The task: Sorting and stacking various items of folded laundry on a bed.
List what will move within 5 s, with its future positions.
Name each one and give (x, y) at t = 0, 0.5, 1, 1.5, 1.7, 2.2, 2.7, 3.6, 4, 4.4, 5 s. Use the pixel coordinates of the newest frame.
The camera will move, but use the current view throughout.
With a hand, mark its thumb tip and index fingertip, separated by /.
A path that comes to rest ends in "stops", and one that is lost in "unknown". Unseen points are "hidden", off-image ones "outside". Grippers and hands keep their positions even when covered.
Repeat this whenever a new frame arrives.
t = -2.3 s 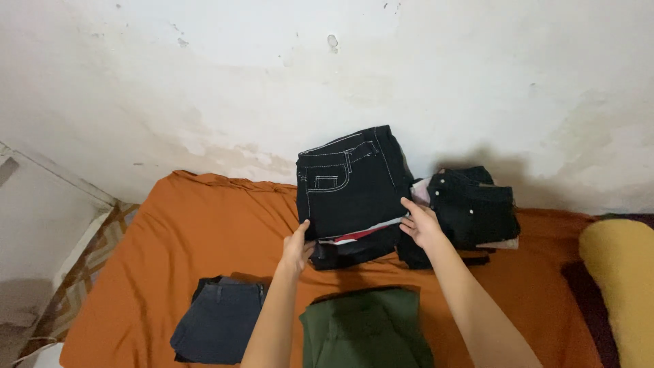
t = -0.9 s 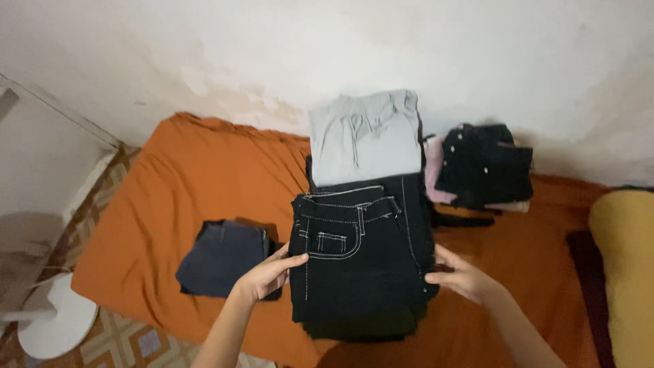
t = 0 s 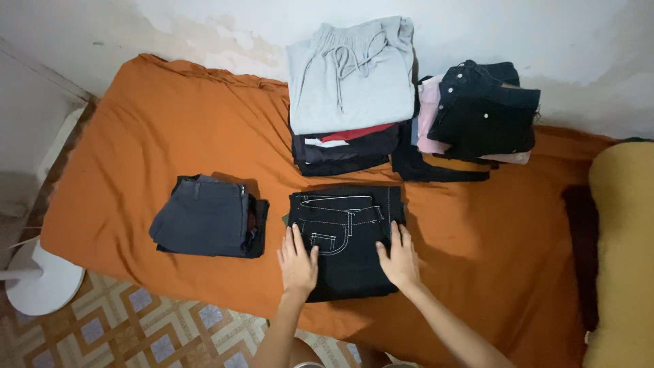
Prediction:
light gray drawstring sweatpants: (352, 78) (352, 78) (352, 78) (357, 82) (358, 85) (359, 91) (362, 95) (361, 169) (352, 239) (353, 242) (359, 233)
left hand: (315, 247)/(294, 225) (323, 248)/(298, 221) (313, 207)/(284, 186) (313, 102)/(302, 91) (323, 94)/(306, 83) (316, 79)/(308, 86) (320, 102)/(294, 124) (302, 165)/(294, 168) (308, 248)/(306, 227) (317, 242)/(314, 234) (327, 223)/(338, 197)
right hand: (379, 243)/(396, 220) (367, 247)/(390, 223) (388, 195)/(395, 183) (402, 77)/(407, 63) (388, 77)/(392, 63) (370, 74)/(384, 60) (383, 78)/(426, 76) (415, 136)/(409, 140) (395, 214)/(386, 212) (392, 226)/(396, 218) (378, 227)/(375, 203)

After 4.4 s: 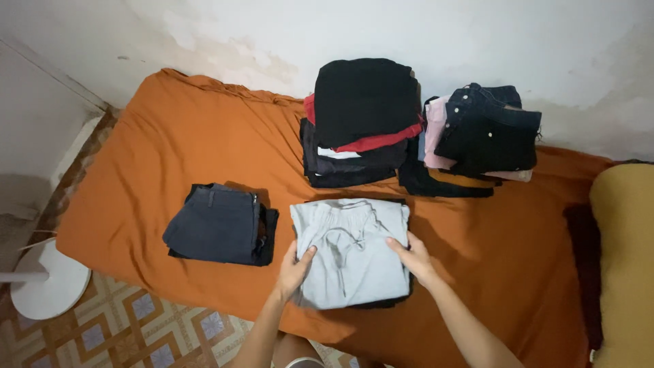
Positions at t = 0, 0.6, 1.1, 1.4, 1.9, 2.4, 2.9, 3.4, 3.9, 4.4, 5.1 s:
light gray drawstring sweatpants: (349, 254) (356, 245) (360, 263) stops
large folded black pants: (366, 102) (366, 102) (366, 102) (366, 102) (372, 95) (388, 89) (380, 174) (369, 251) (363, 248) (358, 260) (358, 260)
left hand: (314, 250)/(312, 242) (325, 232)/(337, 208) (330, 227)/(336, 207) (326, 154)/(322, 150) (337, 119)/(338, 125) (344, 115)/(358, 136) (297, 161)/(331, 173) (339, 250)/(330, 241) (337, 241)/(318, 220) (356, 265)/(350, 227) (357, 187)/(356, 180)
right hand: (388, 240)/(393, 233) (375, 240)/(373, 216) (379, 223)/(375, 198) (378, 150)/(379, 153) (382, 127)/(363, 154) (403, 99)/(389, 98) (417, 187)/(408, 178) (398, 242)/(409, 227) (385, 235)/(393, 209) (361, 255)/(358, 227) (394, 148)/(393, 154)

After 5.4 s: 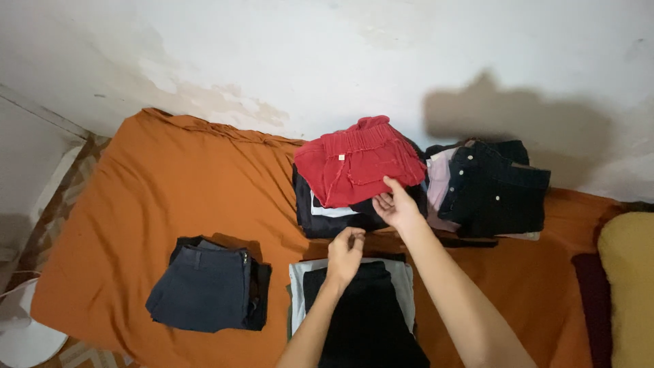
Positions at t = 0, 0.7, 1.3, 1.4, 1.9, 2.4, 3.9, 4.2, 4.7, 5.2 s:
large folded black pants: (366, 317) (366, 317) (366, 317) (366, 317) (366, 317) (366, 317) (366, 317) (366, 317) (352, 339) (355, 337)
red shorts: (358, 164) (333, 204) (198, 333) (193, 330) (175, 302) (178, 295) (210, 306) stops
left hand: (361, 235)/(362, 232) (255, 253)/(308, 237) (192, 322)/(194, 291) (183, 324)/(187, 297) (166, 299)/(173, 278) (184, 300)/(153, 279) (322, 280)/(315, 267) (324, 319)/(304, 320) (321, 331)/(307, 316) (320, 326)/(308, 314)
right hand: (386, 179)/(384, 188) (371, 197)/(359, 180) (325, 291)/(287, 281) (307, 278)/(282, 284) (233, 307)/(245, 286) (228, 308)/(245, 280) (407, 255)/(399, 246) (414, 304)/(410, 293) (392, 332)/(402, 316) (392, 335)/(401, 316)

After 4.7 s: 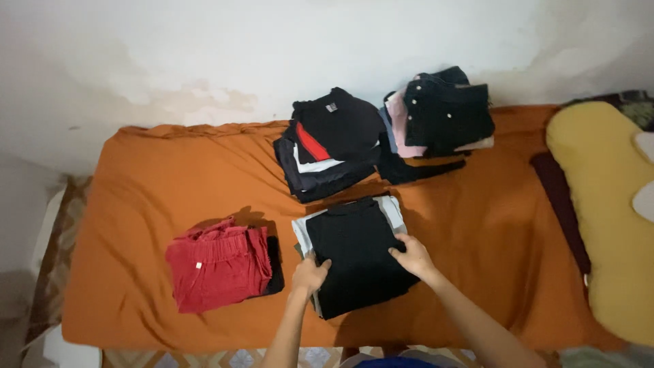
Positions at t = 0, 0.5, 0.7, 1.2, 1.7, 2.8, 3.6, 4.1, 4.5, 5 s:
large folded black pants: (356, 258) (358, 255) (359, 255) (369, 260) (365, 255) (364, 254) (374, 254) stops
black shorts with red stripe and logo: (335, 126) (335, 126) (335, 126) (335, 126) (335, 126) (335, 126) (335, 126) (348, 129) (344, 127) (345, 113)
left hand: (328, 261)/(315, 256) (326, 256)/(314, 253) (326, 255)/(310, 248) (332, 256)/(315, 246) (333, 272)/(309, 280) (332, 278)/(326, 269) (315, 214)/(310, 211) (343, 164)/(346, 167) (327, 154)/(333, 161) (318, 136)/(322, 140)
right hand: (391, 249)/(396, 235) (391, 252)/(396, 236) (396, 257)/(397, 238) (390, 237)/(388, 226) (392, 251)/(404, 234) (400, 255)/(402, 236) (366, 153)/(365, 156) (375, 135)/(381, 145) (372, 129)/(372, 141) (368, 111)/(366, 116)

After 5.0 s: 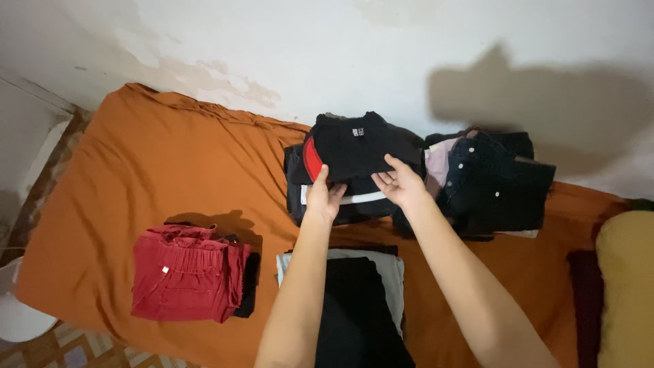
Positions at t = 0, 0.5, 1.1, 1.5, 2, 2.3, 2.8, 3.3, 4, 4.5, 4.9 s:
black shorts with red stripe and logo: (361, 150) (328, 151) (203, 222) (186, 243) (210, 259) (196, 267) (196, 263) (185, 276) stops
small folded plain black shorts: hidden (342, 172) (342, 172) (342, 172) (342, 172) (342, 172) (342, 172) (351, 168) (351, 163) (275, 206) (182, 263)
left hand: (324, 165)/(328, 169) (287, 152)/(291, 147) (158, 228)/(165, 225) (149, 257)/(159, 250) (166, 293)/(164, 290) (163, 275)/(132, 263) (206, 284)/(201, 251) (260, 239)/(250, 220) (280, 214)/(284, 207) (254, 227)/(254, 210) (153, 272)/(154, 242)
right hand: (387, 156)/(383, 159) (368, 143)/(364, 145) (238, 218)/(244, 212) (205, 276)/(208, 264) (215, 308)/(224, 301) (218, 294)/(220, 266) (238, 263)/(232, 257) (351, 198)/(352, 199) (366, 161)/(362, 162) (307, 211)/(294, 194) (257, 250)/(248, 237)

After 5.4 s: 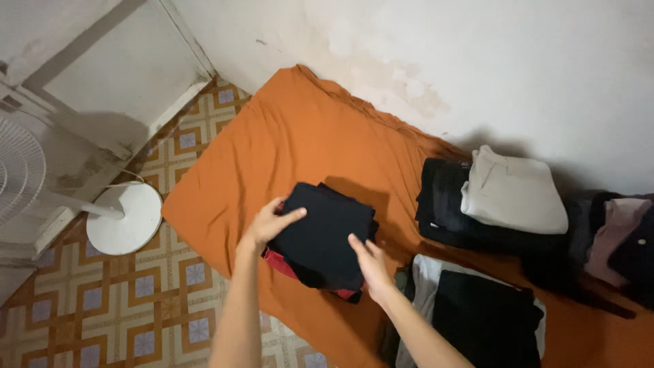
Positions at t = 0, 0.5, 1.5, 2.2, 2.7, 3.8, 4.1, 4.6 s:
white folded shorts: (513, 191) (513, 191) (513, 191) (513, 191) (513, 191) (502, 196) (527, 215) (543, 292)
left hand: (303, 212)/(295, 199) (287, 238)/(277, 237) (330, 239)/(329, 210) (345, 231)/(340, 209) (405, 232)/(406, 213) (457, 200)/(448, 200) (468, 213)/(470, 210) (504, 291)/(496, 266)
right hand: (353, 238)/(361, 240) (340, 247)/(353, 250) (340, 251)/(339, 228) (367, 240)/(362, 216) (462, 239)/(461, 221) (536, 214)/(530, 211) (548, 251)/(543, 240) outside/(576, 339)

